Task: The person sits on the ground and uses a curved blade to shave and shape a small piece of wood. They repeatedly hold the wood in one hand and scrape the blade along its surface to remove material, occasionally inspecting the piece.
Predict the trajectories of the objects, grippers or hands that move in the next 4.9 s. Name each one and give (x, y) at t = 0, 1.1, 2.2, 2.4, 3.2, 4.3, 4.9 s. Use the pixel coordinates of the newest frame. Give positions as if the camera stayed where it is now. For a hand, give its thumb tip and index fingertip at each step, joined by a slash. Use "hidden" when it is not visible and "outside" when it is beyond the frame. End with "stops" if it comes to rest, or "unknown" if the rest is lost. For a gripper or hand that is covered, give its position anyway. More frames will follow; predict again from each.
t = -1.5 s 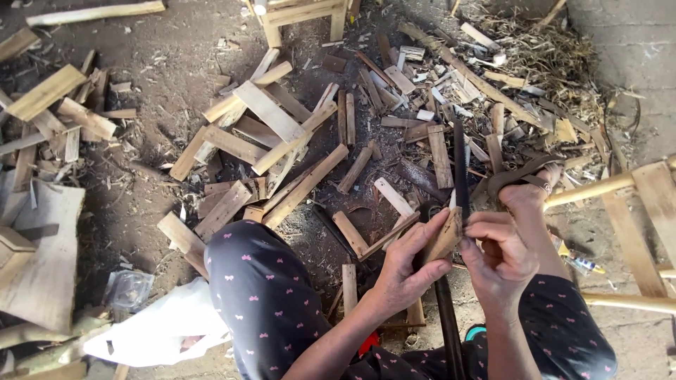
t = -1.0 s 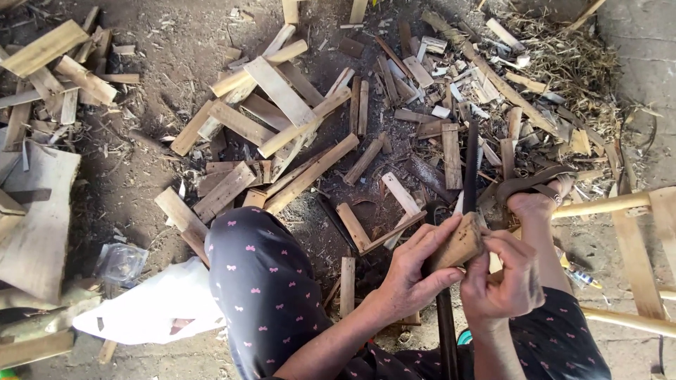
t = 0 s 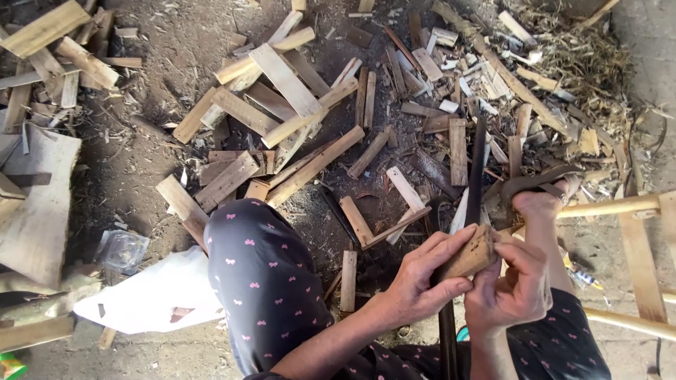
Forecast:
small weathered wooden slat with nail holes: (468, 256) (356, 242) (406, 224) (410, 226) (397, 237) (396, 299) (392, 285)
claw hammer with metal pipe handle: hidden hidden (492, 215) (519, 214) (543, 217) (553, 234) (531, 216)
left hand: (466, 284)/(468, 226) (349, 210)/(338, 189) (407, 238)/(403, 214) (408, 239)/(411, 211) (404, 239)/(407, 217) (426, 271)/(434, 237) (413, 256)/(417, 228)
right hand: (495, 251)/(499, 247) (377, 239)/(387, 220) (443, 230)/(440, 239) (472, 225)/(467, 231) (465, 227)/(471, 236) (471, 214)/(473, 230) (447, 239)/(454, 254)

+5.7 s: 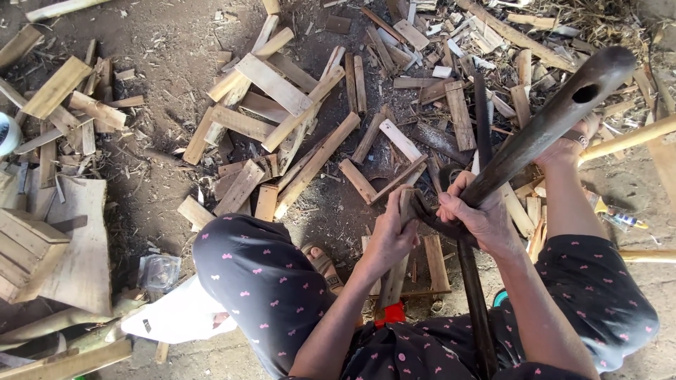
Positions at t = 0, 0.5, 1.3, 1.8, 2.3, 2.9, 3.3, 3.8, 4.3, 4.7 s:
small weathered wooden slat with nail holes: (398, 253) (393, 259) (392, 260) (387, 262) (410, 225) (419, 222) (411, 254) (408, 252) (395, 257) (386, 261)
curved sickle with dark handle: (468, 266) (468, 266) (468, 266) (468, 266) (468, 266) (468, 266) (479, 256) (499, 215) (497, 219) (491, 217)
claw hammer with metal pipe handle: (514, 156) (497, 165) (531, 139) (427, 190) (432, 185) stops
left hand: (414, 224)/(413, 190) (413, 234)/(414, 204) (419, 230)/(426, 203) (414, 228)/(417, 206) (422, 228)/(420, 191) (420, 218)/(424, 192) (419, 222)/(419, 194) (427, 224)/(428, 218) (430, 232)/(433, 230) (428, 239)/(435, 214)
right hand: (435, 193)/(448, 207) (427, 199)/(441, 213) (466, 171)/(476, 192) (411, 235)/(409, 235) (445, 205)/(437, 196) (436, 223)/(464, 200) (463, 210)/(454, 213) (472, 232)/(459, 257) (467, 240)/(441, 246) (465, 241)/(437, 251)

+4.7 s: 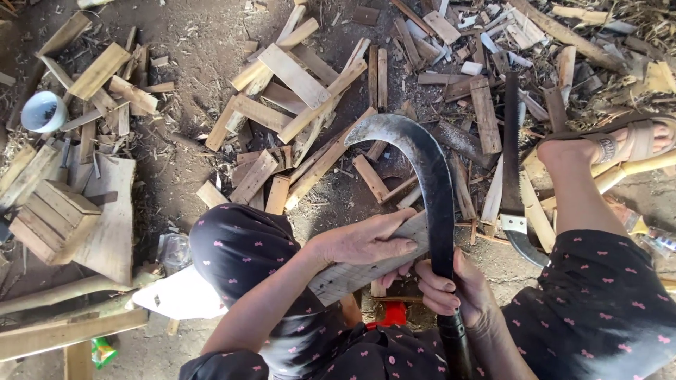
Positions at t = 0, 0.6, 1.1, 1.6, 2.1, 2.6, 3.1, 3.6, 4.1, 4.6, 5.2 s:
small weathered wooden slat with nail holes: (370, 264) (361, 254) (360, 254) (322, 214) (341, 212) (340, 216) (376, 298) (395, 288) (386, 263) (400, 223) (394, 225)
curved sickle with dark handle: (441, 232) (439, 237) (438, 237) (543, 231) (565, 351) hidden hidden hidden (499, 252) stops
left hand: (413, 246)/(428, 220) (399, 243)/(413, 206) (406, 244)/(410, 245) (339, 183)/(346, 151) (355, 173)/(351, 163) (353, 188)/(358, 151) (392, 249)/(421, 263) (416, 313)/(423, 217) (405, 242)/(414, 196) (396, 234)/(404, 198) (397, 231)/(405, 192)
right hand: (455, 251)/(426, 259) (453, 261)/(440, 272) (450, 259)/(435, 259) (552, 253)/(504, 212) (586, 294)/(580, 304) (521, 273)/(532, 263) (454, 281)/(461, 254) (451, 233)/(444, 236) (423, 208)/(419, 208) (413, 214)/(410, 213) (420, 205)/(418, 205)

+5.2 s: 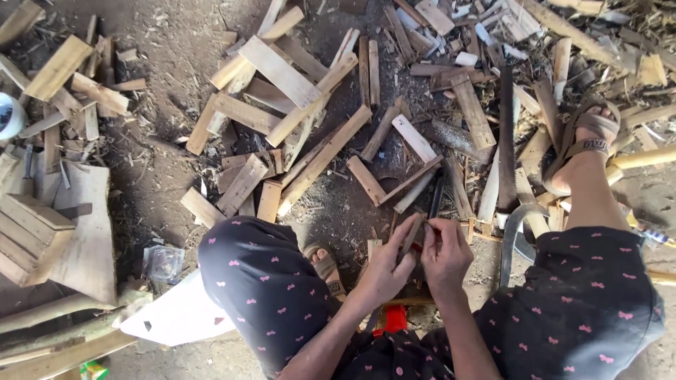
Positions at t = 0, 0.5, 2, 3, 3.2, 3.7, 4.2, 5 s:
small weathered wooden slat with nail holes: (406, 248) (399, 261) (390, 287) (392, 288) (393, 287) (392, 289) (395, 289) (428, 265)
left hand: (409, 256)/(417, 214) (407, 259)/(414, 220) (402, 267)/(408, 227) (407, 267)/(408, 228) (408, 268)/(409, 227) (407, 271)/(410, 231) (412, 270)/(415, 230) (442, 275)/(429, 220)
right hand: (431, 224)/(429, 225) (427, 223)/(421, 226) (417, 229)/(417, 232) (414, 229)/(414, 233) (414, 234)/(415, 238) (414, 233)/(416, 237) (417, 232)/(418, 235) (448, 250)/(456, 234)

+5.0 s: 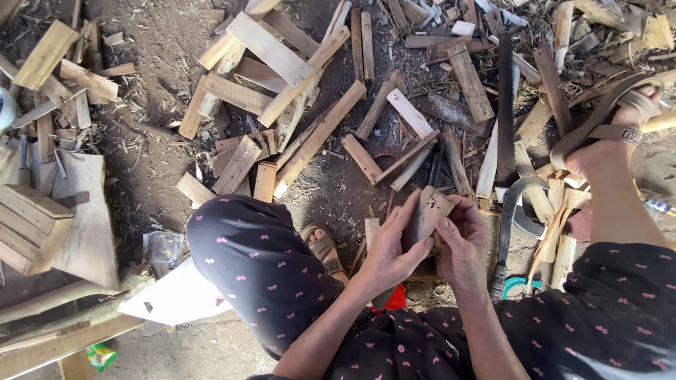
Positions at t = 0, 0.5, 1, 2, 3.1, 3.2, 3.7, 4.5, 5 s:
small weathered wooden slat with nail holes: (418, 232) (415, 240) (397, 245) (387, 229) (388, 233) (389, 233) (383, 248) (384, 250) (391, 237)
curved sickle with dark handle: (504, 241) (504, 241) (503, 244) (427, 198) (425, 205) (422, 208) (434, 206) (443, 206) (428, 208)
left hand: (432, 241)/(418, 186) (435, 243)/(429, 192) (417, 235)/(395, 182) (400, 227)/(397, 197) (399, 230)/(398, 207) (399, 231)/(398, 209) (399, 230)/(401, 200) (395, 239)/(400, 196) (402, 238)/(402, 194)
right hand: (439, 216)/(448, 201) (434, 219)/(447, 205) (480, 254)/(520, 265) (430, 215)/(420, 227) (427, 217)/(424, 246) (425, 220)/(423, 247) (442, 225)/(433, 242) (446, 225)/(433, 246) (429, 223)/(420, 252)

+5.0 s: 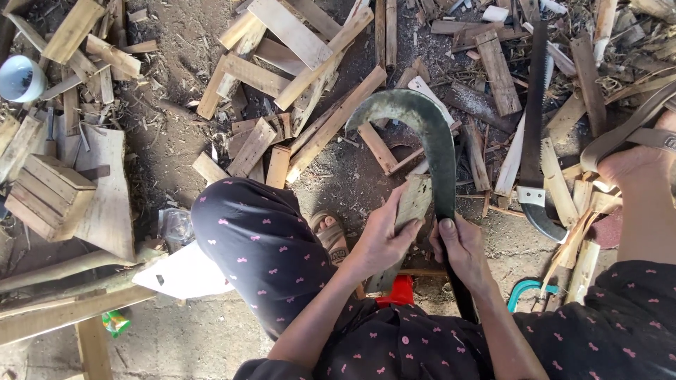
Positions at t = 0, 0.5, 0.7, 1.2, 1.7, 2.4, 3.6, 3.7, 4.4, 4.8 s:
small weathered wooden slat with nail holes: (404, 227) (410, 233) (407, 230) (391, 235) (397, 237) (393, 246) (398, 244) (398, 245) (379, 227) (374, 223)
curved sickle with dark handle: (445, 201) (445, 200) (440, 202) (436, 205) (438, 205) (429, 213) (479, 192) (479, 193) (509, 200) (567, 136)
left hand: (414, 229)/(418, 183) (427, 222)/(423, 179) (423, 218)/(421, 177) (415, 220)/(422, 187) (420, 221)/(423, 181) (424, 229)/(438, 191) (399, 209)/(416, 175) (399, 207)/(411, 170) (370, 184)/(398, 174) (361, 175)/(389, 179)
right hand: (445, 215)/(433, 245) (446, 215)/(436, 248) (440, 217)/(430, 245) (435, 218)/(426, 242) (442, 220)/(432, 246) (437, 232)/(431, 258) (457, 215)/(464, 206) (458, 216)/(465, 206) (493, 222)/(498, 222) (557, 135)/(565, 141)

